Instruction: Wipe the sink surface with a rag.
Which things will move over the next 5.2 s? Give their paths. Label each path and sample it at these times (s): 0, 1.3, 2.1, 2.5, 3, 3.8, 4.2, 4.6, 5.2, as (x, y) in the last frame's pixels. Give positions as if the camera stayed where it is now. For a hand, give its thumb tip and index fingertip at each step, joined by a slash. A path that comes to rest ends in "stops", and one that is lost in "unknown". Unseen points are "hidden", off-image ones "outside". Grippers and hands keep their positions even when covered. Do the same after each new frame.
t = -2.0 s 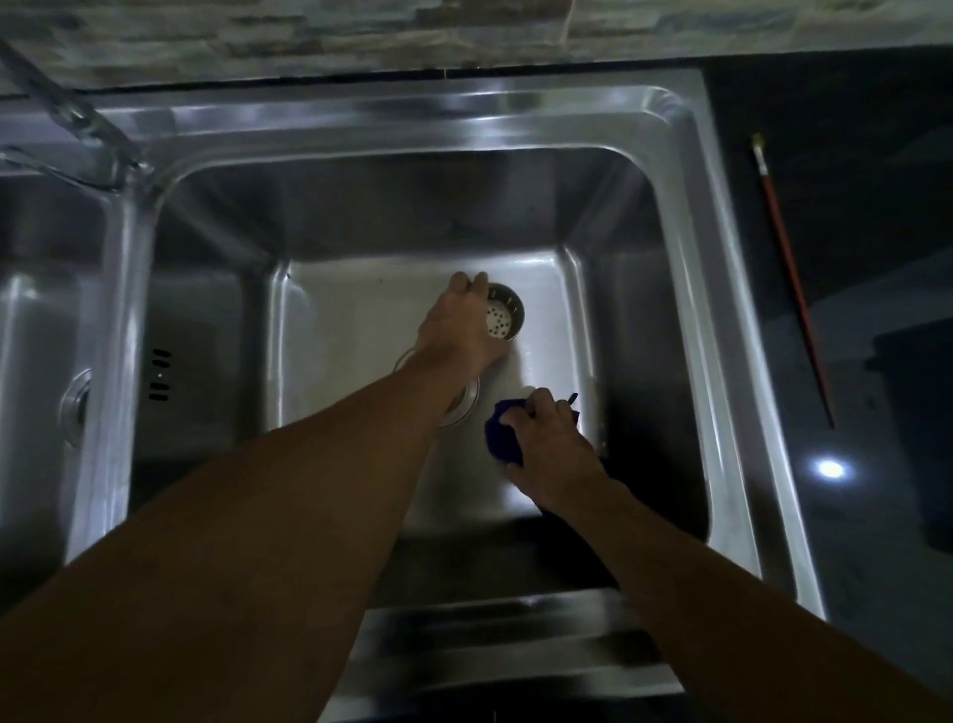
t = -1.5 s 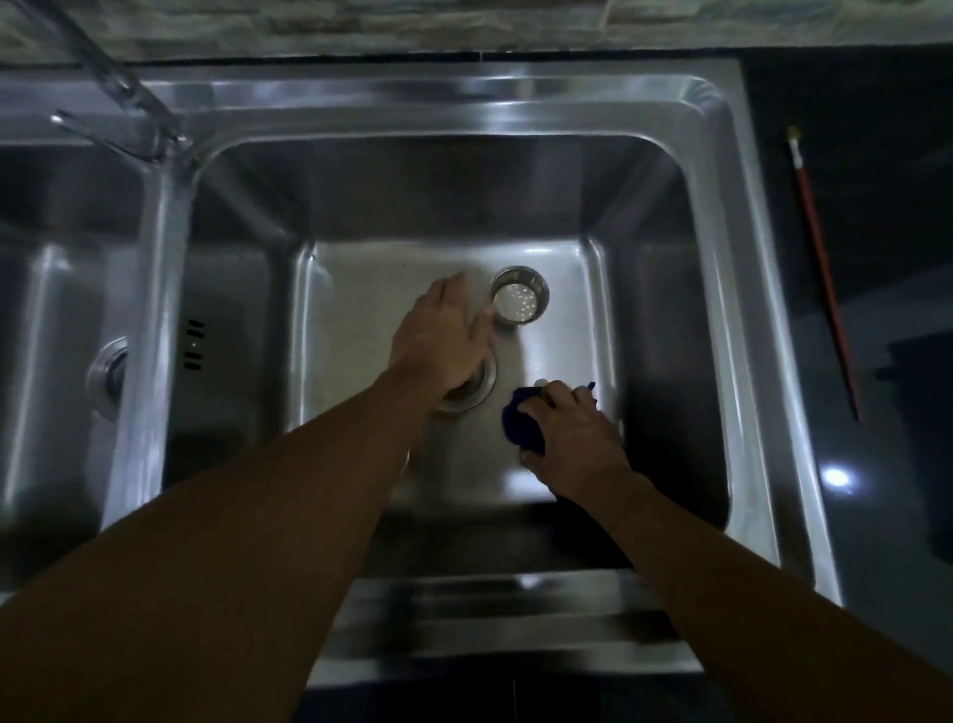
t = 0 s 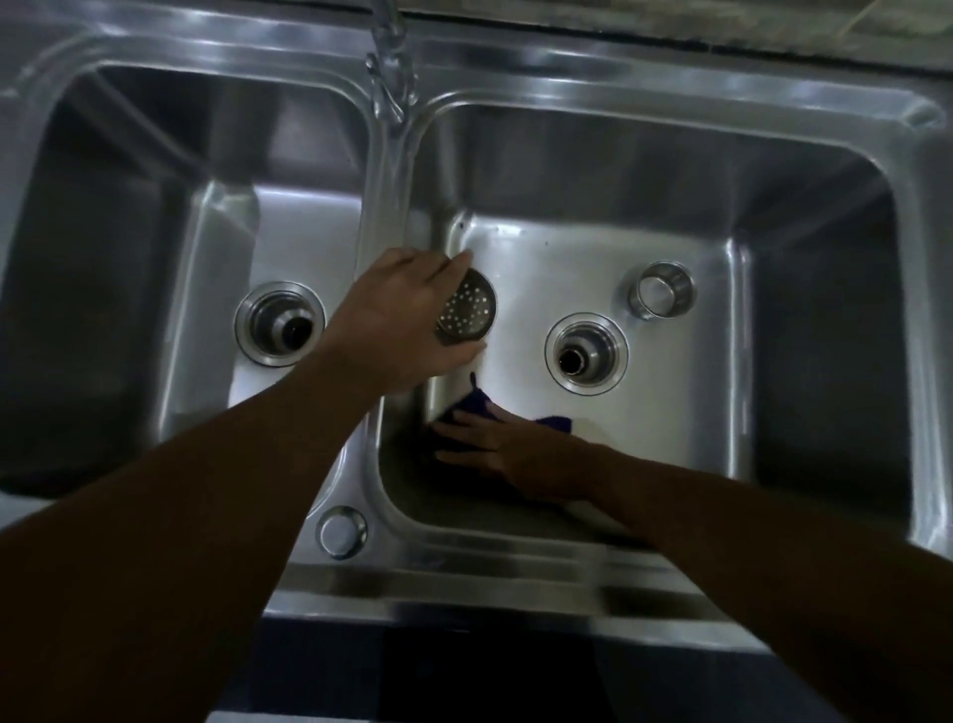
dark blue rag: (491, 422) (481, 422) (547, 420) (559, 426) (570, 408) (529, 412) (529, 411) (601, 423) (800, 458)
metal sink strainer basket: (463, 306) (461, 313) (515, 375) (525, 371) (498, 301) (529, 273) (522, 278) stops
left hand: (480, 350)/(458, 252) (474, 351)/(455, 264) (521, 431)/(534, 357) (540, 431)/(546, 351) (509, 344)/(501, 287) (541, 287)/(514, 229) (531, 455)/(540, 408) (631, 447)/(611, 432) (920, 536)/(943, 530)
right hand: (487, 459)/(445, 437) (496, 451)/(442, 440) (558, 395)/(531, 369) (563, 396)/(535, 380) (575, 398)/(550, 355) (552, 444)/(502, 409) (554, 455)/(548, 399) (617, 519)/(638, 437) outside/(940, 504)

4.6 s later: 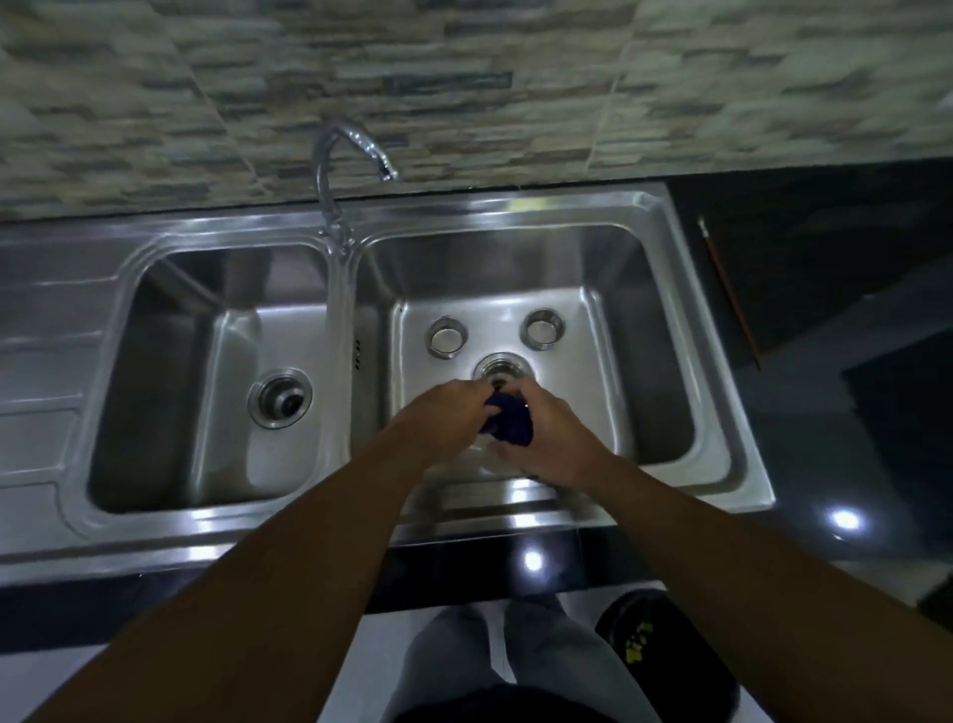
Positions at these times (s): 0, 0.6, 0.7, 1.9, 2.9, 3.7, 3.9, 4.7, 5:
dark blue rag: (509, 419) (647, 415) (692, 401) (775, 420) (794, 411) stops
metal sink strainer basket: (542, 329) (542, 329) (542, 329) (542, 329) (542, 329) (542, 329) (534, 338) (499, 372) (496, 377)
left hand: (494, 405)/(488, 404) (635, 410)/(656, 409) (688, 399)/(708, 394) (780, 455)/(779, 398) (444, 377)/(439, 335) (383, 343)/(374, 312) stops
right hand: (494, 449)/(497, 399) (715, 447)/(663, 399) (761, 424)/(717, 386) (818, 446)/(820, 396) (523, 386)/(511, 335) (511, 359)/(519, 306) (508, 352)/(529, 299) (492, 395)/(496, 346) (485, 396)/(495, 350)

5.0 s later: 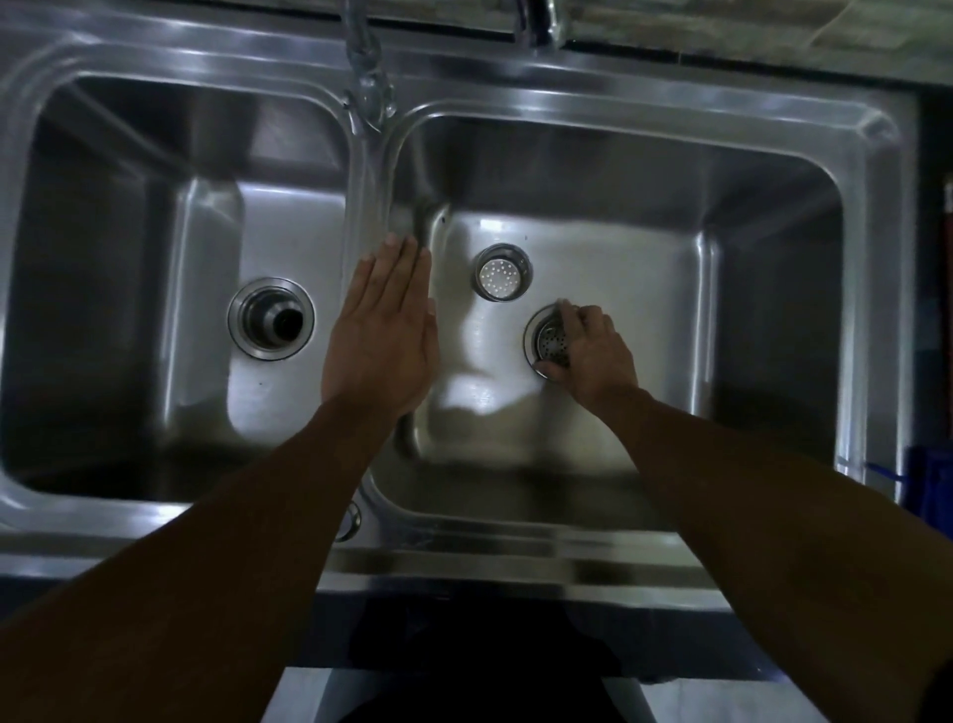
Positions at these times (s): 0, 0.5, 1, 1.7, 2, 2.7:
metal sink strainer basket: (502, 273) (502, 273) (497, 282) (351, 233) (241, 300) (267, 319)
left hand: (425, 297)/(413, 246) (422, 300)/(412, 245) (423, 302)/(414, 246) (82, 353)/(37, 270) (14, 370)/outside (9, 368)/outside
right hand: (541, 366)/(565, 304) (496, 313)/(523, 247) (476, 315)/(503, 246) (317, 289)/(345, 168) (226, 345)/(216, 247) (259, 355)/(248, 284)

